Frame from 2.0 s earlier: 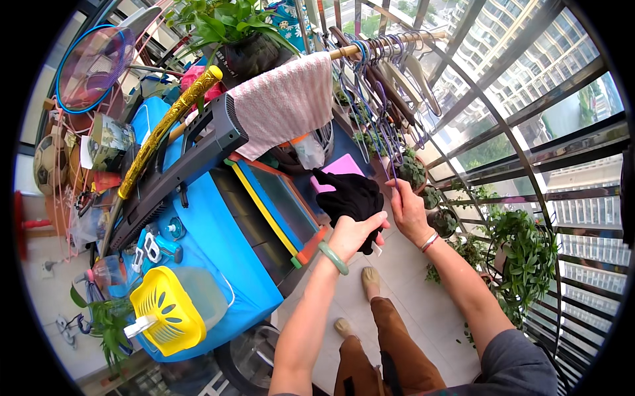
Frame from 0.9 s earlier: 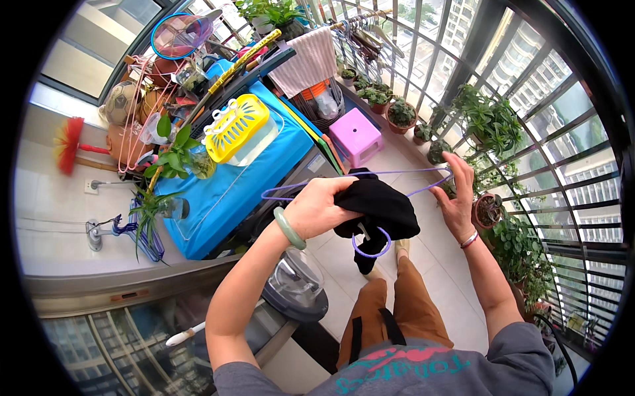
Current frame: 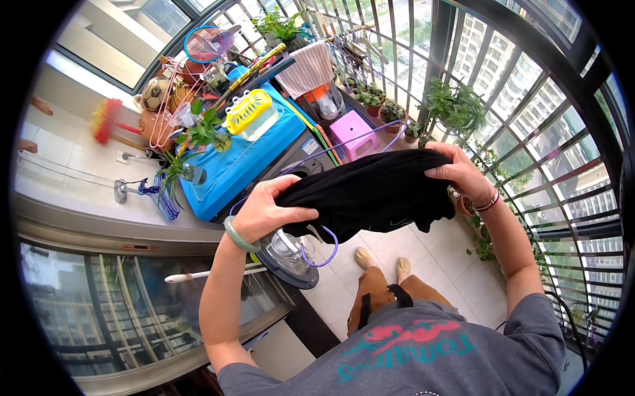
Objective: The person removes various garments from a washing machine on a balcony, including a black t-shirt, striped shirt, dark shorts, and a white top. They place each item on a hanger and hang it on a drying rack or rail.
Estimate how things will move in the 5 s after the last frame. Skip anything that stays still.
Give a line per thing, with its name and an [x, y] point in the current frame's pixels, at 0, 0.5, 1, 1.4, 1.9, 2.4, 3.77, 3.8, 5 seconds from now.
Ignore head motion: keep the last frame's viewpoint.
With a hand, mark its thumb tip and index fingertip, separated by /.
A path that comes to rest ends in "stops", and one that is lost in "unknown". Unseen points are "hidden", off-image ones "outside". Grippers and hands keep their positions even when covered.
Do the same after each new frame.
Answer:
black t-shirt with bear print: [369, 193] [376, 211] [376, 231] [386, 254] [372, 261] [338, 300] [277, 339] [274, 339] [297, 339]
purple hanger: [322, 163] [260, 208] [295, 201] [314, 315] [253, 284] [256, 288] [248, 328] [236, 319] [242, 307]
left hand: [312, 217]/[311, 193] [288, 190]/[287, 203] [294, 246]/[284, 224] [304, 266]/[294, 257] [287, 260]/[281, 263] [266, 327]/[260, 314] [220, 311]/[199, 288] [219, 312]/[196, 287] [205, 333]/[207, 324]
right hand: [423, 170]/[425, 169] [431, 163]/[418, 157] [459, 213]/[452, 179] [467, 148]/[444, 139] [440, 202]/[417, 199] [441, 236]/[410, 210] [344, 315]/[322, 313] [343, 314]/[321, 310] [375, 285]/[364, 264]

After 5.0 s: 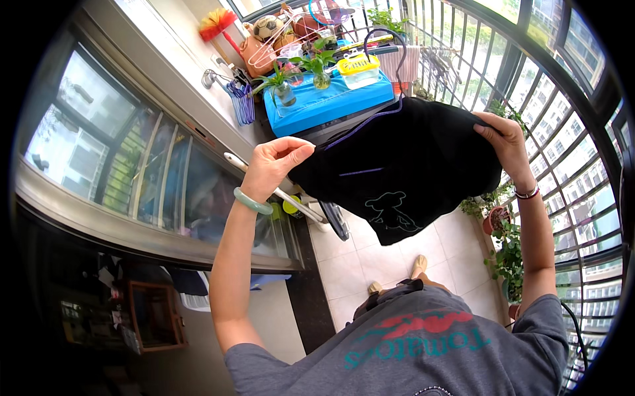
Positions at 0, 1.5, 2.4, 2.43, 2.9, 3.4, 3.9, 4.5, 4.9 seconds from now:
black t-shirt with bear print: [407, 168] [354, 168] [306, 208] [305, 209] [311, 251] [277, 323] [210, 351] [171, 338] [177, 327]
purple hanger: [382, 117] [313, 100] [260, 151] [260, 154] [284, 194] [226, 292] [155, 348] [130, 339] [137, 325]
left hand: [308, 149]/[311, 147] [261, 146]/[252, 141] [221, 197]/[213, 194] [223, 200]/[215, 197] [209, 275]/[221, 271] [200, 342]/[180, 330] [162, 352]/[158, 348] [140, 348]/[138, 344] [149, 335]/[148, 333]
right hand: [475, 127]/[470, 113] [447, 104]/[445, 109] [416, 111]/[409, 99] [404, 121]/[399, 104] [374, 155]/[370, 138] [307, 248]/[298, 234] [213, 320]/[192, 304] [159, 315]/[153, 305] [168, 312]/[169, 307]

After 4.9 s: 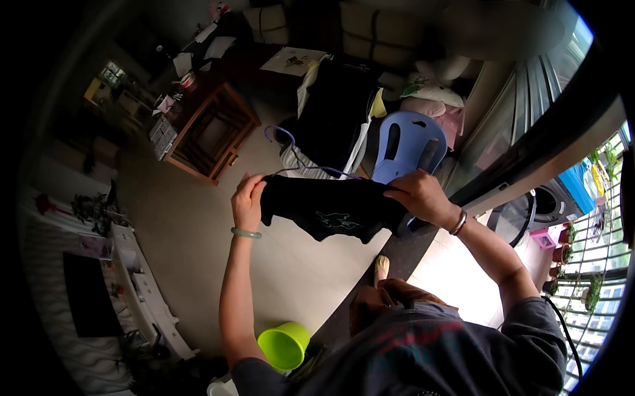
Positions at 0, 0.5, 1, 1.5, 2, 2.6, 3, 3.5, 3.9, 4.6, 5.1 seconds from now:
black t-shirt with bear print: [330, 208] [292, 154] [321, 108] [340, 108] [343, 103] [343, 103] hidden hidden hidden hidden hidden
purple hanger: [306, 168] [274, 107] [322, 59] [358, 61] [364, 54] hidden hidden hidden hidden hidden hidden
black lace bra: hidden hidden hidden hidden hidden hidden hidden hidden hidden [541, 209] [549, 235]
left hand: [263, 182]/[262, 176] [242, 120]/[244, 117] [302, 71]/[302, 70] [336, 67]/[338, 65] [354, 111]/[372, 118] [472, 257]/[478, 264] [522, 254]/[524, 258] [540, 222]/[541, 222] [532, 214]/[530, 211] [534, 202]/[534, 205] [548, 237]/[544, 233]
right hand: [390, 198]/[394, 192] [325, 149]/[329, 145] [351, 104]/[357, 104] [387, 96]/[391, 100] [419, 126]/[400, 121] [490, 297]/[488, 279] [533, 286]/[531, 273] [550, 242]/[546, 233] [542, 220]/[538, 216] [546, 216]/[543, 211] [556, 236]/[555, 237]

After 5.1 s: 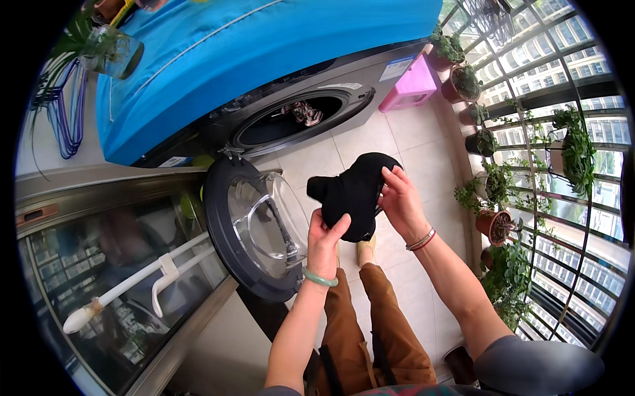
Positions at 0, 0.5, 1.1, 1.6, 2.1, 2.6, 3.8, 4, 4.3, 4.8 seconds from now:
black lace bra: [353, 196] [414, 265] outside outside outside outside outside outside outside outside
left hand: [346, 217]/[339, 203] [349, 231]/[369, 218] outside/[491, 367] [414, 358]/[398, 332] [428, 372]/[407, 352] [408, 362]/[400, 362] outside outside outside/[472, 392] [411, 379]/[417, 376]
right hand: [385, 168]/[382, 170] [478, 258]/[455, 237] outside/[473, 382] outside outside outside outside outside [526, 395]/[524, 388] [550, 386]/[551, 378]

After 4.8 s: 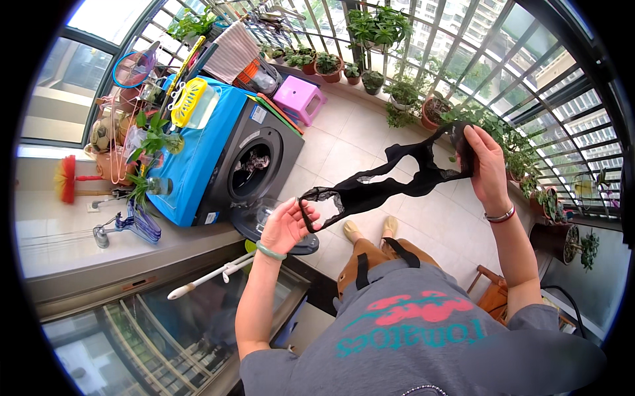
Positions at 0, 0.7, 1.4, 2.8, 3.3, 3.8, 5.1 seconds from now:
black lace bra: [389, 180] [346, 188] [297, 114] [270, 62] [272, 60] [267, 58] [311, 90]
light blue wire hanger: hidden hidden hidden hidden hidden [258, 32] [279, 55]
left hand: [289, 198]/[305, 201] [315, 184]/[323, 180] [301, 130]/[299, 115] [272, 58]/[267, 61] [275, 56]/[269, 59] [273, 55]/[267, 58] [302, 75]/[311, 63]
right hand: [469, 131]/[460, 127] [344, 174]/[348, 164] [290, 105]/[301, 94] [277, 52]/[279, 60] [278, 51]/[280, 43] [271, 40]/[271, 39] [349, 75]/[330, 83]

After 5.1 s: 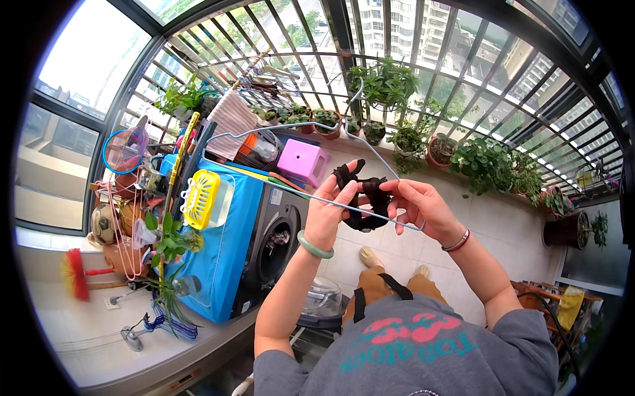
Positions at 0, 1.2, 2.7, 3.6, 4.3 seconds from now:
black lace bra: [363, 200] [484, 261] [562, 282] hidden hidden
light blue wire hanger: [317, 158] [516, 242] [591, 228] hidden hidden
left hand: [352, 185]/[353, 163] [424, 212]/[432, 194] [548, 169]/[549, 163] unknown
right hand: [404, 181]/[381, 188] [551, 255]/[538, 253] [601, 299]/[610, 282] unknown

